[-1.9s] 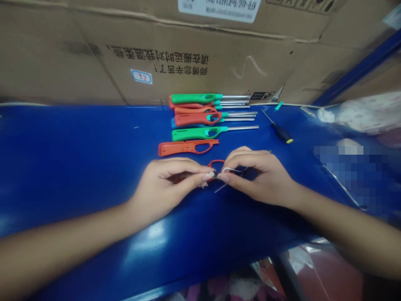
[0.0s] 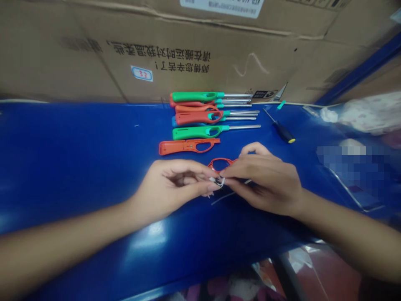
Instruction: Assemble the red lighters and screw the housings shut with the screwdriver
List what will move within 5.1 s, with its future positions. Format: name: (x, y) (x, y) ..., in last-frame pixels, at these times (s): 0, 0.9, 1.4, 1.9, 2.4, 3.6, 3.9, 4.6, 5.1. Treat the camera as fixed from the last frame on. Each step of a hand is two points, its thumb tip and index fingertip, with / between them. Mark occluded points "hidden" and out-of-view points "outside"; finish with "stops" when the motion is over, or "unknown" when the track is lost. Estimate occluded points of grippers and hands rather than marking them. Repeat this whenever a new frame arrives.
left hand: (216, 188)/(218, 178) (214, 186)/(217, 176) (212, 182)/(216, 175) (215, 184)/(217, 178) (211, 180)/(213, 176) (201, 181)/(211, 163) (203, 183)/(212, 165) (200, 176)/(208, 162) (200, 175)/(207, 161)
right hand: (225, 180)/(222, 183) (224, 182)/(225, 183) (222, 182)/(224, 188) (221, 181)/(224, 190) (221, 185)/(219, 183) (247, 168)/(247, 161) (246, 162)/(241, 163) (248, 164)/(245, 170) (236, 165)/(239, 169)

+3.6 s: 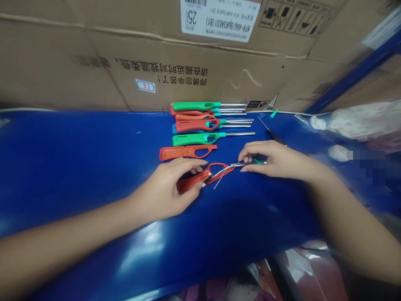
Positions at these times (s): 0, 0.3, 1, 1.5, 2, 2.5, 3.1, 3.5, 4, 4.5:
left hand: (199, 185)/(208, 167) (201, 186)/(209, 169) (198, 180)/(206, 166) (198, 179)/(205, 166) (201, 173)/(205, 168) (201, 174)/(207, 176) (201, 176)/(206, 173) (200, 182)/(202, 174) (200, 182)/(207, 167) (202, 183)/(209, 170)
right hand: (242, 172)/(242, 165) (241, 167)/(237, 167) (243, 168)/(240, 174) (232, 170)/(235, 173) (232, 174)/(228, 171) (217, 182)/(214, 181) (217, 182)/(211, 181) (218, 185)/(208, 184) (219, 184)/(211, 183) (218, 173)/(219, 175)

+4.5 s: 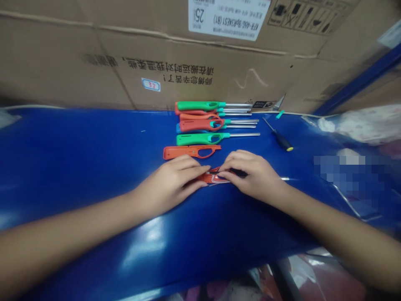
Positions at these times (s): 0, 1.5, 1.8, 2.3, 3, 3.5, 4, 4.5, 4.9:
left hand: (206, 183)/(213, 170) (206, 184)/(216, 175) (205, 183)/(216, 178) stops
right hand: (221, 173)/(222, 176) (224, 184)/(217, 182) (221, 184)/(217, 184) (235, 178)/(233, 176) (230, 178)/(225, 178) (229, 176)/(226, 177) (230, 176)/(225, 178) (229, 176)/(225, 177) (229, 183)/(228, 180)

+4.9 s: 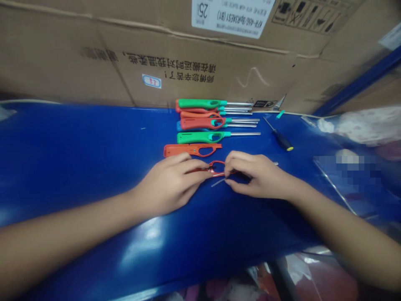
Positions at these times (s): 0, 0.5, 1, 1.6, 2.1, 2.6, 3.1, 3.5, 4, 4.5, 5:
right hand: (230, 181)/(229, 178) (229, 175)/(227, 177) (229, 174)/(224, 177) (230, 174)/(224, 175) (230, 175)/(225, 176) (231, 174)/(226, 176) (229, 173)/(227, 175) (229, 173)/(228, 175) (236, 163)/(234, 165) unknown

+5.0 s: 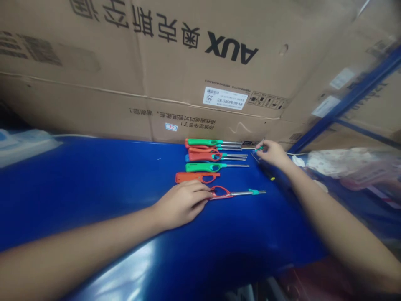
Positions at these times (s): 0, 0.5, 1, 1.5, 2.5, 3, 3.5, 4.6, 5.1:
small green plastic trigger: (261, 149) (230, 171) (233, 169) (227, 184) (217, 193) stops
left hand: (206, 201)/(215, 200) (207, 199)/(216, 199) (208, 199)/(216, 198) (209, 199)/(217, 197) (208, 200)/(212, 193) (207, 200)/(211, 193) (207, 199)/(211, 193) (209, 199)/(212, 193) (209, 201)/(216, 197)
right hand: (255, 153)/(255, 151) (225, 177)/(223, 168) (236, 162)/(230, 173) (231, 179)/(232, 178) (225, 194)/(225, 199) (225, 194)/(225, 201) (225, 196)/(224, 202) (227, 201)/(223, 202) (221, 203)/(222, 201)

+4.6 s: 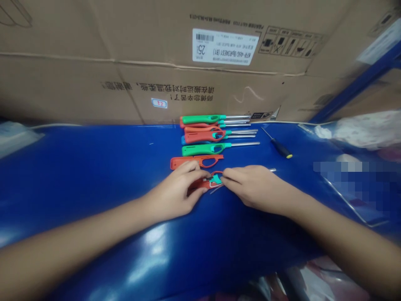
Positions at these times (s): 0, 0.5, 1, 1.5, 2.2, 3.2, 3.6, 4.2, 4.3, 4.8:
left hand: (208, 186)/(213, 179) (208, 189)/(218, 183) (206, 189)/(220, 184) (205, 190)/(220, 186) (206, 188)/(216, 187) stops
right hand: (231, 186)/(227, 187) (224, 190)/(226, 187) (226, 185)/(224, 186) (236, 184)/(232, 183) (235, 183)/(231, 183) (224, 179)/(226, 179) (222, 179)/(225, 179) (223, 180)/(225, 181) (223, 180)/(225, 181) (229, 174)/(227, 174)

